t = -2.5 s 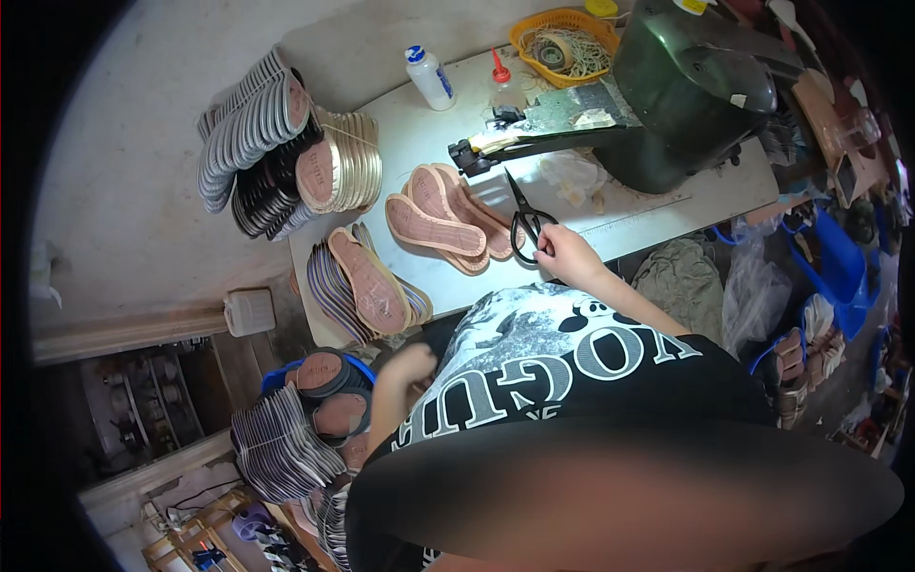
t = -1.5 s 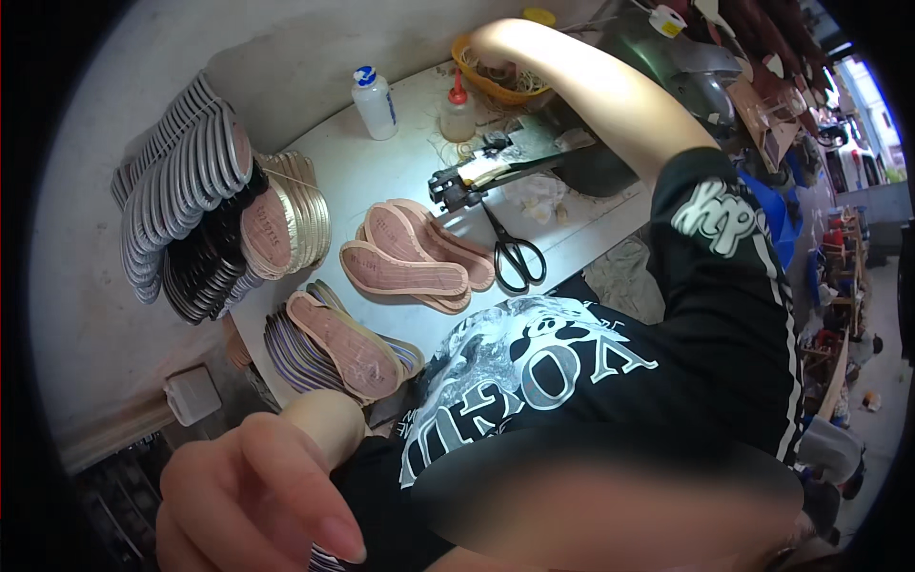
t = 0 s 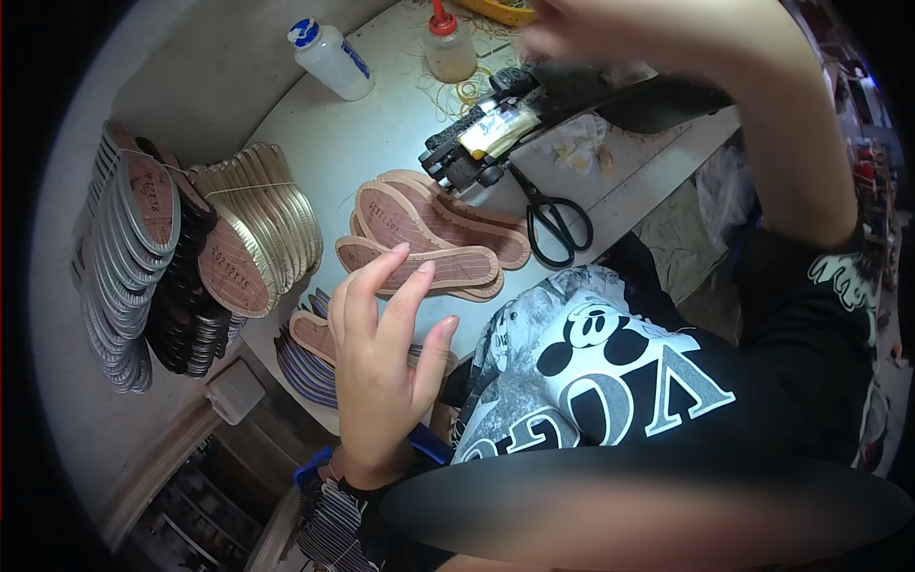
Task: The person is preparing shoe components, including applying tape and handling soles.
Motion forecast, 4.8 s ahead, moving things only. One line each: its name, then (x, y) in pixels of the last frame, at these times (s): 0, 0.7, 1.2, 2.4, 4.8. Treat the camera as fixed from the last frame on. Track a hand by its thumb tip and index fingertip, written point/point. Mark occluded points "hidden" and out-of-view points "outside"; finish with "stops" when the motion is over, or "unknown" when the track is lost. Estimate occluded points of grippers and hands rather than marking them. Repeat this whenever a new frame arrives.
gray tape roll: hidden (597, 248) (594, 253) hidden (580, 257)
worn scrap of tape: hidden (514, 185) (514, 185) (514, 185) (432, 206)
left hand: (436, 326)/(413, 276) (426, 293)/(421, 267) (456, 221)/(454, 193) (466, 175)/(481, 153) (477, 176)/(485, 157)
right hand: (547, 61)/(542, 42) (577, 249)/(583, 249) (574, 253)/(582, 253) unknown

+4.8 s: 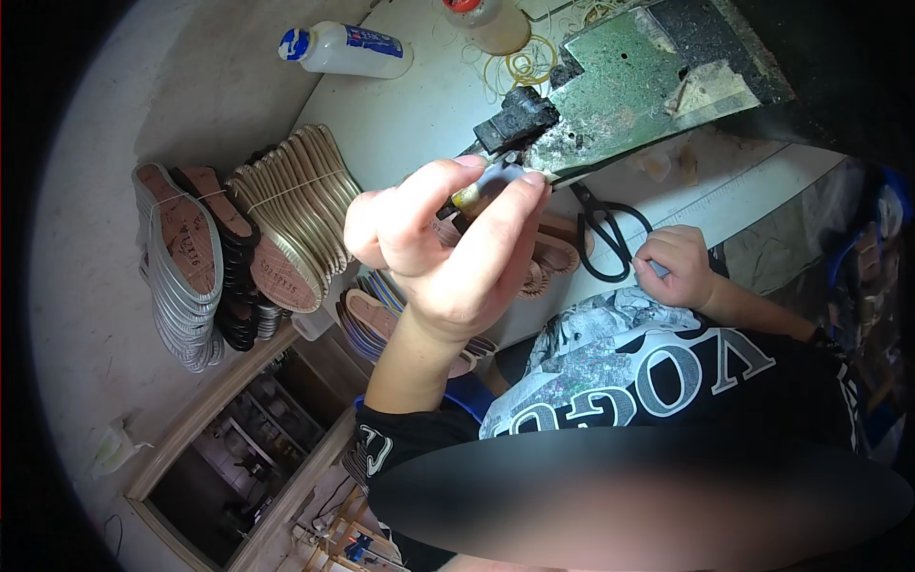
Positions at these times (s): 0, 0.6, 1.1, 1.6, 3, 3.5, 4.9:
worn scrap of tape: (500, 177) (501, 174) (502, 172) (517, 171) (505, 166) hidden (477, 160)
left hand: (525, 194)/(528, 183) (515, 188)/(519, 174) (518, 189)/(522, 184) (512, 191)/(511, 195) (522, 184)/(501, 184) (501, 173)/(487, 172) (486, 173)/(477, 179)

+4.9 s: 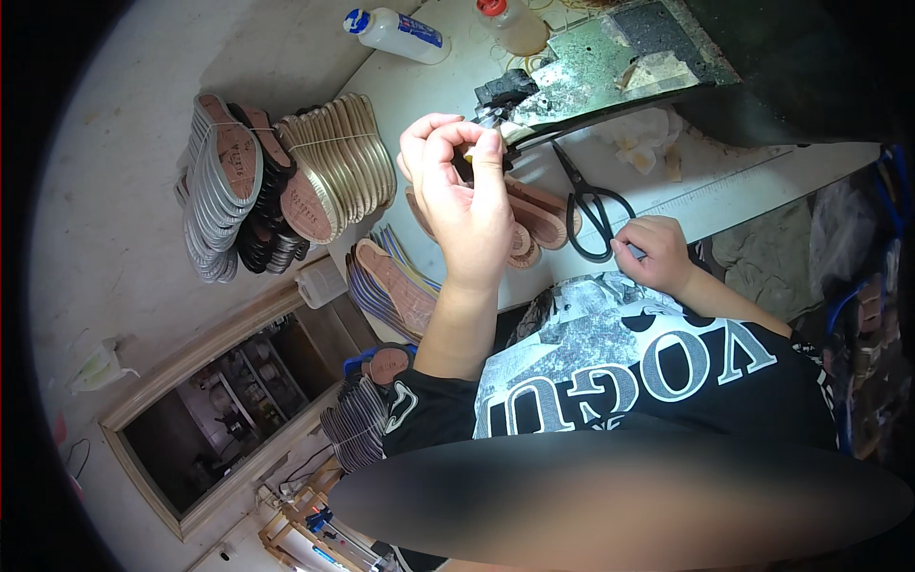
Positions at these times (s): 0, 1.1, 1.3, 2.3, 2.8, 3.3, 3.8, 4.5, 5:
worn scrap of tape: (486, 124) (485, 121) (483, 123) (402, 186) (469, 199) (504, 145) (509, 137) (491, 137) (605, 182)
left hand: (491, 136)/(484, 139) (498, 130)/(489, 138) (486, 134)/(480, 138) (400, 201)/(399, 198) (455, 220)/(458, 202) (498, 164)/(488, 158) (527, 155)/(493, 140) (509, 154)/(493, 159) (602, 195)/(594, 188)
right hand: (615, 247)/(627, 248) (615, 240)/(626, 243) (615, 241)/(625, 244) (616, 241)/(626, 242) (620, 228)/(629, 230) unknown

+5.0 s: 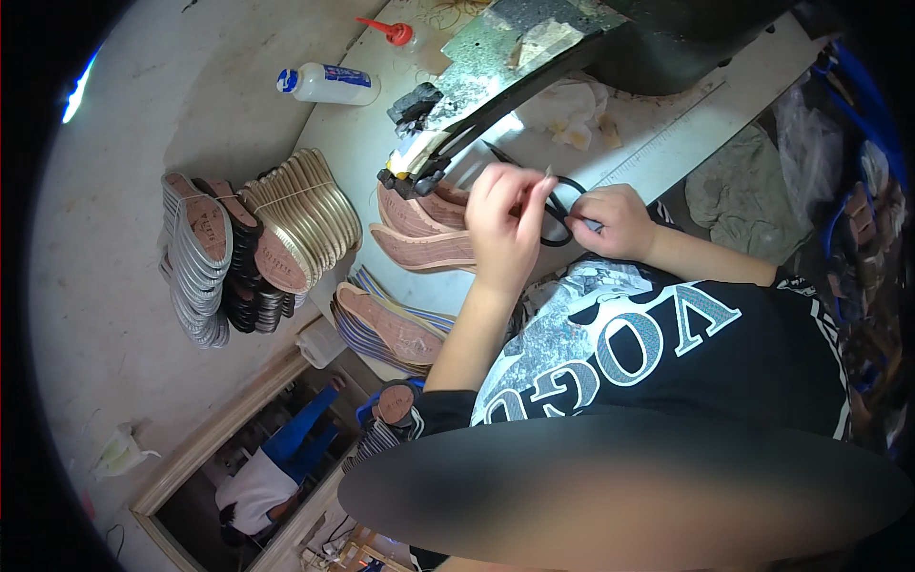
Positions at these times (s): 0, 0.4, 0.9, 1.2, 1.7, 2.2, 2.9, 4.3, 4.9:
gray tape roll: (592, 225) (586, 228) (575, 235) (575, 227) (538, 200) (429, 254) (445, 238) (423, 220) (423, 225)
worn scrap of tape: (548, 173) (545, 151) (542, 128) (540, 117) hidden hidden hidden hidden hidden
left hand: (548, 186)/(539, 182) (551, 117)/(548, 114) (534, 112)/(523, 111) (527, 110)/(523, 99) (516, 195)/(516, 166) (371, 257)/(396, 208) (488, 271)/(465, 242) (476, 219)/(446, 214) (468, 221)/(436, 210)
right hand: (574, 224)/(585, 223) (566, 227)/(578, 227) (556, 234)/(568, 234) (555, 228)/(566, 228) (549, 198)/(515, 190) (455, 278)/(402, 228) (467, 215)/(401, 213) (449, 223)/(425, 209) (438, 228)/(446, 215)

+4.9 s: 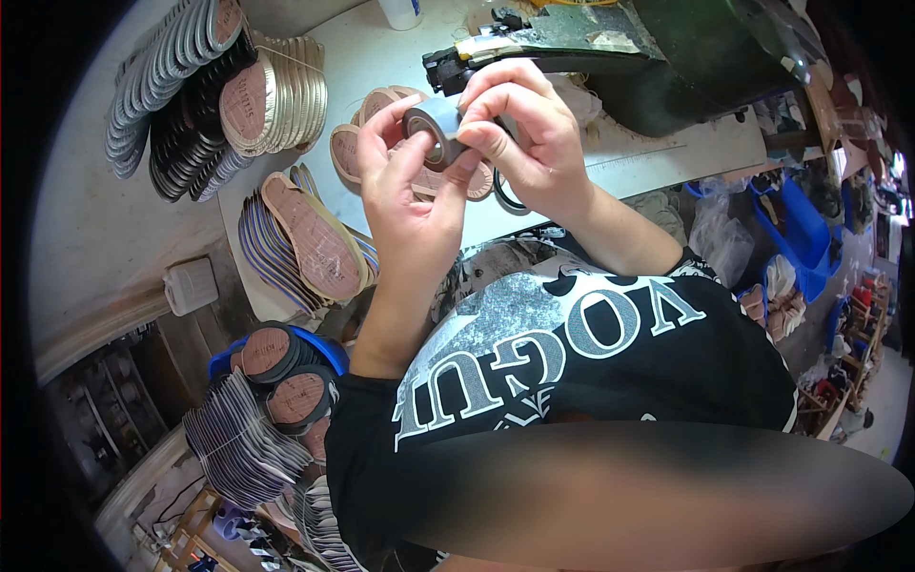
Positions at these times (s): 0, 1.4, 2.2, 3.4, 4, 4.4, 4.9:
black scissors: (505, 189) (505, 189) (505, 189) (514, 146) (559, 142) (558, 171) (558, 172)
gray tape roll: (435, 133) (445, 163) (452, 191) (457, 209) (458, 198) (458, 211) (473, 220)
left hand: (474, 154)/(449, 129) (469, 162)/(458, 135) (463, 170)/(463, 159) (455, 162)/(473, 165) (459, 151)/(475, 156) (465, 165)/(474, 165) (486, 178)/(497, 174)
right hand: (460, 137)/(469, 131) (466, 151)/(450, 118) (467, 142)/(457, 104) (525, 190)/(530, 163) (573, 186)/(556, 133) (585, 263)/(546, 145) (582, 243)/(538, 143)

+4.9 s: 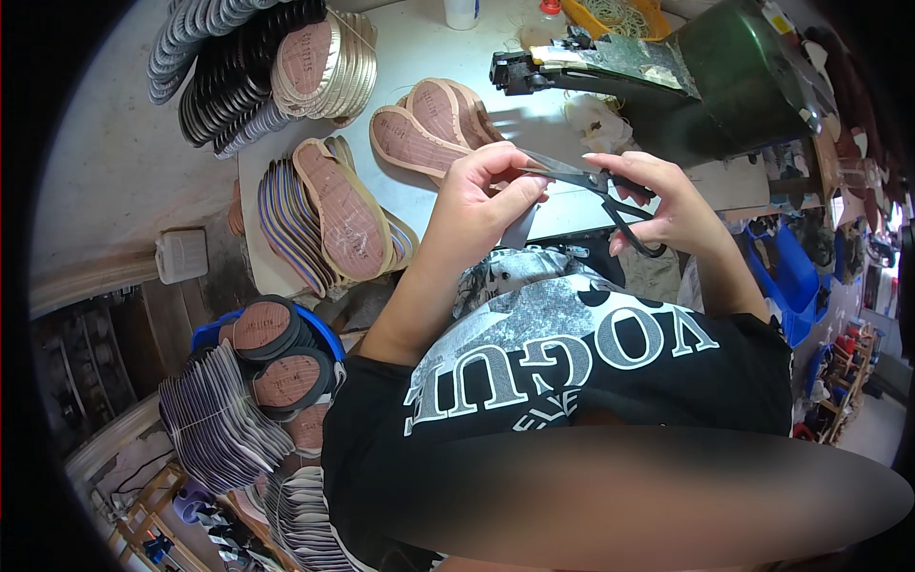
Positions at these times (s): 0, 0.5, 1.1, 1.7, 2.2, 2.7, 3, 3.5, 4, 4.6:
black scissors: (600, 186) (607, 187) (620, 173) (606, 201) (604, 211) (596, 218) (589, 220) (554, 211) (518, 193) (518, 196)
gray tape roll: (518, 217) (521, 219) (521, 217) (502, 186) (488, 192) (491, 192) (493, 200) (441, 218) (374, 338) (376, 339)
left hand: (537, 180)/(547, 178) (546, 188)/(555, 180) (544, 184)/(549, 183) (514, 165)/(527, 151) (501, 172)/(518, 170) (518, 216)/(521, 183) (515, 219)/(518, 194) (466, 229)/(463, 214) (352, 327)/(348, 337) (351, 334)/(352, 343)
right hand: (611, 254)/(586, 157) (622, 223)/(595, 165) (628, 209)/(609, 158) (616, 244)/(594, 174) (613, 250)/(593, 192) (609, 255)/(584, 201) (605, 252)/(579, 203) (580, 236)/(550, 196) (539, 218)/(505, 177) (534, 220)/(506, 182)

